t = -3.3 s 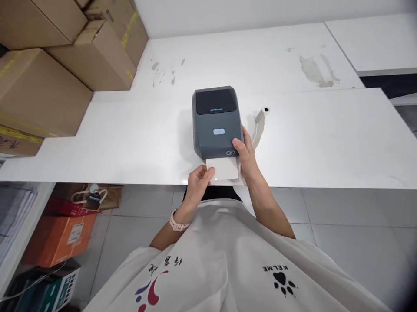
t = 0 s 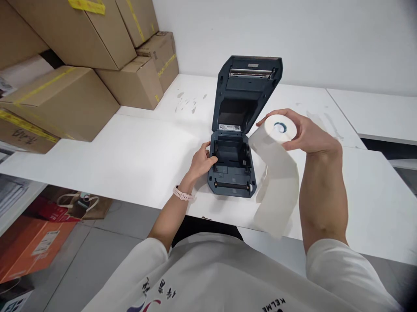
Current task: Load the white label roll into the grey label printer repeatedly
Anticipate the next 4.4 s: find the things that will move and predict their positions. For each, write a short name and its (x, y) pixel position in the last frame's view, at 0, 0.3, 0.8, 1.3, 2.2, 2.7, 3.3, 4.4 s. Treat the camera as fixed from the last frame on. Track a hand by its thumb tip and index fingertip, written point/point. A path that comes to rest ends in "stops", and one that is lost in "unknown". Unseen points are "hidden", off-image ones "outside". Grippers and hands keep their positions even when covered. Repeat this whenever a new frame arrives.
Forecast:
grey label printer with hinged lid: (233, 129) (233, 128) (233, 129) (233, 129) (232, 130) (233, 131) hidden (234, 166)
large white label roll: (279, 133) (263, 134) stops
small narrow white label roll: (278, 163) (278, 163) (276, 157) (225, 157) (228, 161) (229, 160) (234, 165) hidden
left hand: (214, 159)/(213, 143) (215, 160)/(214, 144) (215, 159)/(213, 143) (215, 159)/(214, 144) (222, 157)/(206, 137) (221, 155)/(207, 137) (240, 218)/(248, 198) (228, 176)/(223, 167)
right hand: (274, 148)/(264, 118) (260, 139)/(258, 124) (273, 164)/(267, 158) (229, 158)/(221, 154) (226, 191)/(221, 180) (226, 191)/(219, 180) unknown

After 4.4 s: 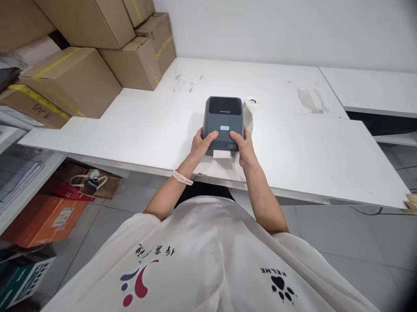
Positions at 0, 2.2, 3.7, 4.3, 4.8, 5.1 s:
grey label printer with hinged lid: (223, 124) (225, 96) stops
large white label roll: (251, 105) (251, 105) (245, 95) (220, 116) stops
small narrow white label roll: hidden (218, 125) (267, 131) stops
left hand: (218, 129)/(214, 127) (211, 122)/(202, 99) (210, 123)/(203, 103) stops
right hand: (232, 132)/(238, 118) (220, 127)/(212, 125) (241, 103)/(240, 93) (219, 123)/(213, 113) (212, 148)/(212, 135) (211, 148)/(211, 135)

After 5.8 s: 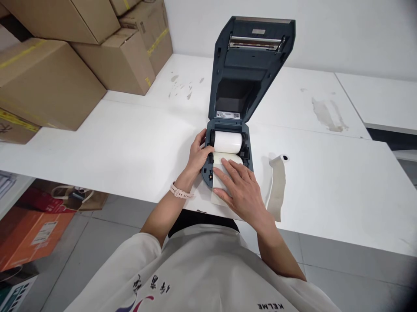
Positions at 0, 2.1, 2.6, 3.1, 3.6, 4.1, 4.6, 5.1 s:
grey label printer with hinged lid: (231, 116) (231, 118) (234, 152) (232, 151) (231, 152) (231, 152) (233, 153) (231, 118)
large white label roll: (227, 142) (271, 128) stops
right hand: (213, 188)/(214, 170) outside/(274, 16) (254, 165)/(269, 141) (245, 169)/(252, 147) (244, 168)/(253, 147) (236, 161)/(256, 132) (267, 168)/(263, 144) (286, 38)/(308, 17)

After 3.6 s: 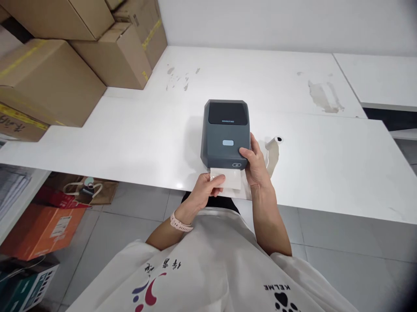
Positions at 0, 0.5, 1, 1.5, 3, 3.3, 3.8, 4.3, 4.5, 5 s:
grey label printer with hinged lid: (227, 134) (226, 134) (227, 132) (224, 101) stops
small narrow white label roll: (276, 141) (276, 141) (276, 141) (276, 141) (276, 141) (278, 136) (218, 131) stops
left hand: (227, 176)/(219, 188) (201, 159)/(201, 154) (200, 151)/(201, 132) (211, 134)/(206, 108) (207, 135)/(206, 122) (207, 135)/(206, 121) (209, 135)/(206, 122) (210, 133)/(206, 121) (210, 134)/(205, 120) (213, 134)/(208, 114)
right hand: (239, 147)/(247, 129) (230, 141)/(249, 113) (258, 143)/(255, 124) (267, 18)/outside (279, 127)/(279, 110) (276, 139)/(265, 132) (221, 131)/(214, 124) (221, 162)/(215, 153) (222, 162)/(217, 155) (226, 161)/(221, 159)

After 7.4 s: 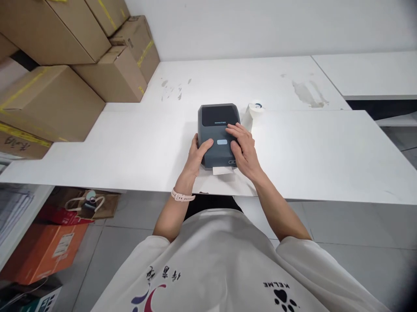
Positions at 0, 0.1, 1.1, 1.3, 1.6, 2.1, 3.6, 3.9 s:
grey label printer with hinged lid: (220, 135) (220, 136) (218, 133) (218, 128) (216, 108) (218, 105) stops
large white label roll: (255, 111) (255, 111) (255, 111) (255, 111) (255, 111) (255, 111) (228, 108) (213, 127)
small narrow white label roll: hidden hidden hidden hidden (217, 135) (215, 130) (247, 128) (247, 128)
left hand: (210, 139)/(207, 129) (211, 138)/(206, 130) (212, 164)/(216, 184) (175, 135)/(188, 147) (212, 135)/(203, 113) (206, 137)/(194, 113) stops
right hand: (232, 142)/(224, 132) (232, 142)/(224, 131) (224, 157)/(223, 140) (231, 152)/(239, 114) (244, 11)/outside (220, 132)/(211, 132) (231, 125)/(223, 107) (215, 138)/(211, 127)

